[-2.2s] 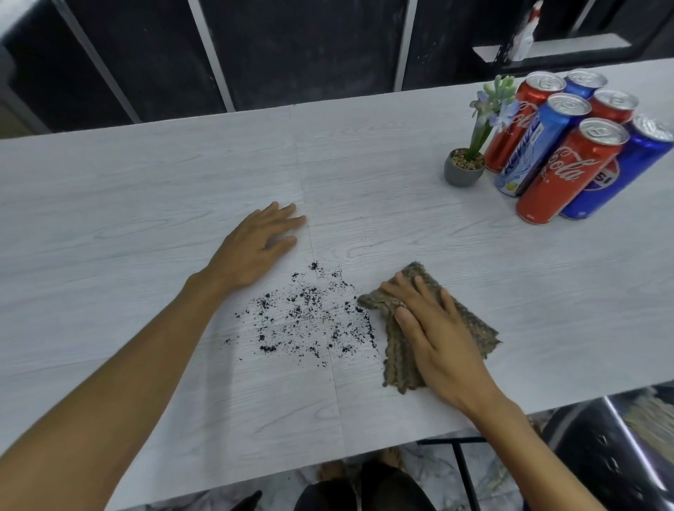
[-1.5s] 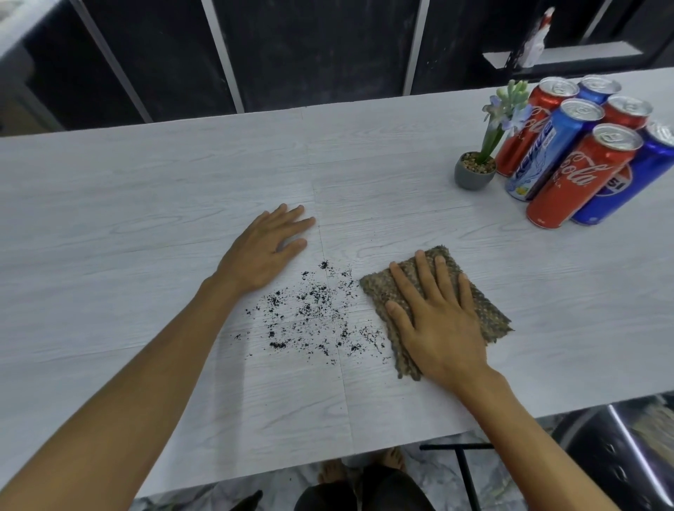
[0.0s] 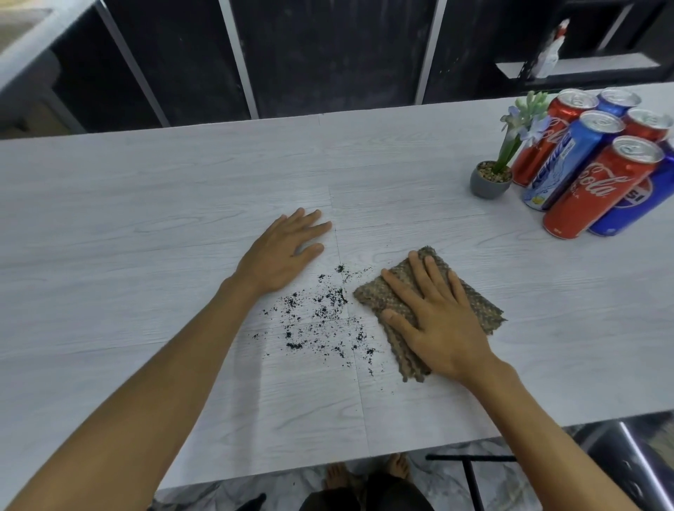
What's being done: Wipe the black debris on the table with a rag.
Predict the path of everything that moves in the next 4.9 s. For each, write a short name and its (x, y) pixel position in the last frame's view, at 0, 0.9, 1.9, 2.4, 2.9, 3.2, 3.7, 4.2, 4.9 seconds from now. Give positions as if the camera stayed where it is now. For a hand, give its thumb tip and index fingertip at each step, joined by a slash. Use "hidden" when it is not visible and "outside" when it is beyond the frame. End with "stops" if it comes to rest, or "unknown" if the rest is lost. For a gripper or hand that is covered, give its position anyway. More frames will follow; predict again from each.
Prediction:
brown woven rag: (425, 309) (383, 275) (410, 281) (414, 299) (395, 317) (396, 319) (415, 313) (415, 308) (410, 319)
left hand: (320, 244)/(329, 221) (298, 256)/(310, 233) stops
right hand: (389, 306)/(386, 266) (345, 273)/(342, 243) (374, 278)/(370, 246) (383, 299)/(375, 275) (364, 317)/(351, 281) (360, 324)/(354, 283) (379, 312)/(372, 274) (376, 308)/(373, 270) (376, 318)/(370, 281)

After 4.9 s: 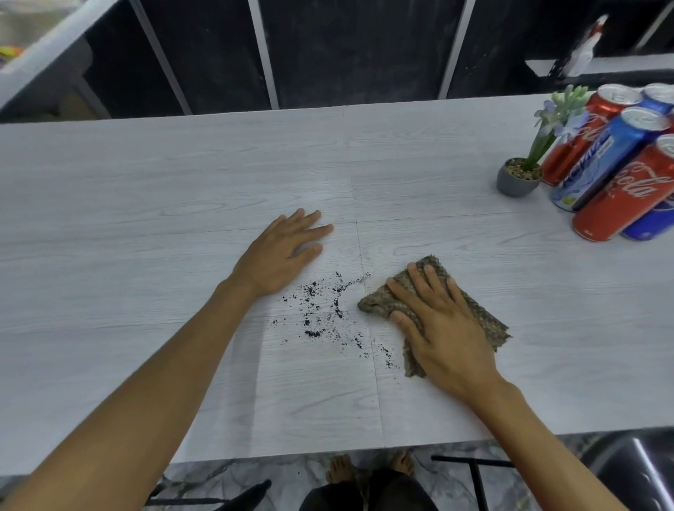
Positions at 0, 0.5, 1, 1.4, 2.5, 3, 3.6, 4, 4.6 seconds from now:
brown woven rag: (431, 314) (388, 280) (401, 269) (400, 274) (411, 345) (401, 319) (392, 302) (370, 292) (357, 309)
left hand: (320, 244)/(331, 224) (318, 243)/(331, 223) (319, 244)/(330, 224) (320, 244)/(331, 225) (272, 282)/(282, 254) stops
right hand: (396, 311)/(390, 274) (357, 275)/(350, 246) (369, 265)/(364, 233) (362, 272)/(361, 237) (378, 341)/(369, 299) (360, 316)/(362, 276) (363, 284)/(357, 258) (334, 293)/(331, 256) (317, 316)/(316, 274)

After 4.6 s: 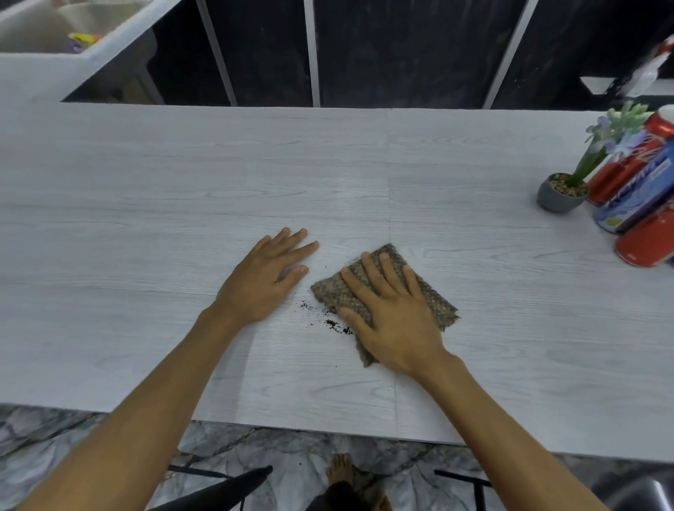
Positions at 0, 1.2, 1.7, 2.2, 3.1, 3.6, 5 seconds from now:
brown woven rag: (382, 302) (394, 268) (368, 313) (360, 312) (376, 314) (366, 296) (333, 290)
left hand: (303, 266)/(315, 241) (302, 265)/(315, 240) (287, 267)/(298, 241) (285, 278)/(296, 251) (285, 280)/(295, 251) (270, 273)/(281, 250) (247, 281)/(259, 253)
right hand: (344, 304)/(346, 265) (362, 264)/(359, 234) (338, 301)/(325, 274) (323, 314)/(319, 276) (343, 313)/(336, 275) (332, 284)/(335, 254) (298, 287)/(297, 253)

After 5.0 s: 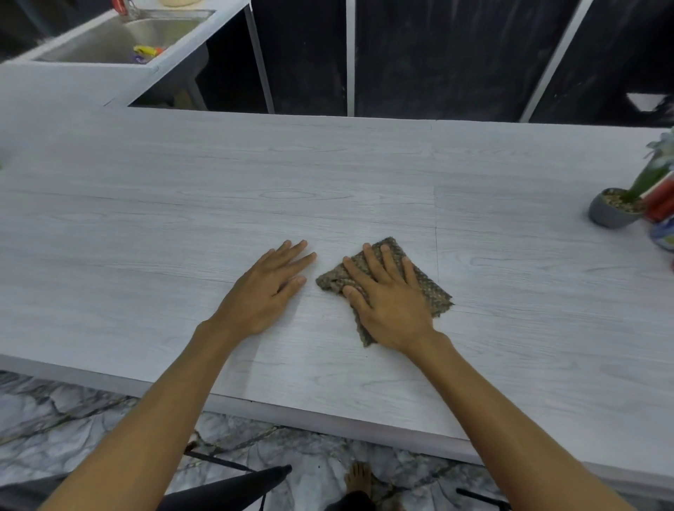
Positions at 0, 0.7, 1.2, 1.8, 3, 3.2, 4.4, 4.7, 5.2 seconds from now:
brown woven rag: (383, 290) (361, 309) (349, 283) (336, 314) (345, 321) (346, 325) (378, 311) (336, 308) (339, 335)
left hand: (302, 276)/(313, 251) (287, 283)/(297, 256) (283, 266)/(291, 241) (285, 269)/(293, 244) (286, 275)/(293, 248) (290, 288)/(299, 262) (286, 285)/(295, 259) (271, 283)/(283, 260) (277, 291)/(284, 264)
right hand: (352, 285)/(348, 253) (326, 306)/(320, 278) (314, 283)/(312, 255) (303, 323)/(292, 292) (304, 322)/(303, 282) (305, 333)/(307, 285) (344, 287)/(342, 264) (294, 303)/(295, 270) (299, 338)/(293, 301)

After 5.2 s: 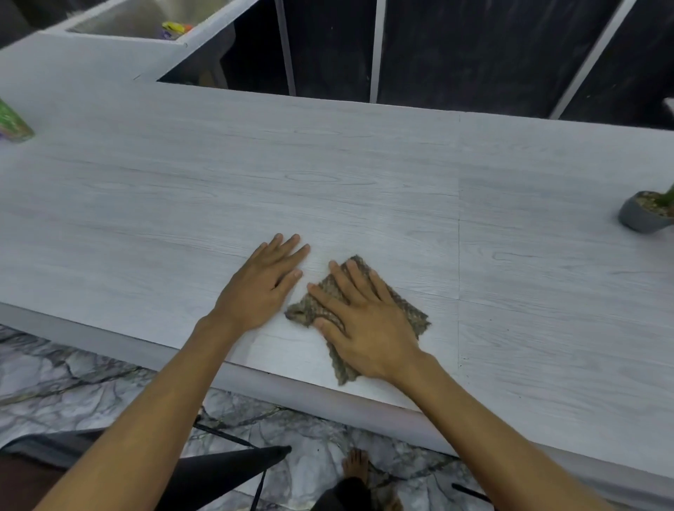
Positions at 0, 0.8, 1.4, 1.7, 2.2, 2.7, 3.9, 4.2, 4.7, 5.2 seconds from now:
brown woven rag: (358, 317) (358, 266) (324, 338) (369, 347) (400, 332) (412, 330) (652, 505) outside outside outside
left hand: (298, 270)/(306, 244) (274, 258)/(280, 230) (264, 260)/(270, 232) (301, 265)/(309, 235) (337, 285)/(346, 256) (397, 337)/(412, 292) (621, 492)/(639, 466) outside outside outside
right hand: (319, 316)/(313, 281) (322, 255)/(324, 227) (286, 346)/(273, 309) (335, 352)/(320, 314) (370, 324)/(366, 280) (393, 350)/(425, 300) outside/(644, 472) outside outside outside

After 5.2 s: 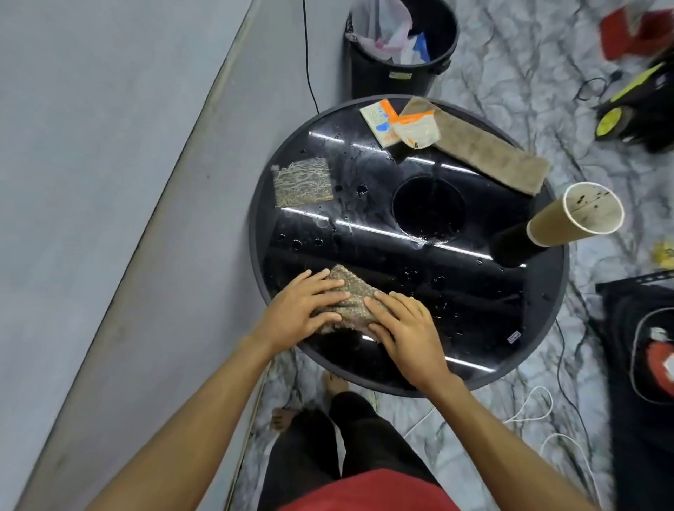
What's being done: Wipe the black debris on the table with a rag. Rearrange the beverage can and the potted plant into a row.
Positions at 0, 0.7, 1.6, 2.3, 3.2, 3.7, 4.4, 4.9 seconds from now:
brown woven rag: (351, 300) (333, 312) (333, 312) hidden hidden hidden hidden hidden
left hand: (341, 312)/(348, 289) (325, 280)/(319, 240) (15, 181)/outside outside outside outside unknown
right hand: (372, 323)/(369, 300) (344, 293)/(351, 250) (68, 159)/(57, 75) outside outside outside outside outside

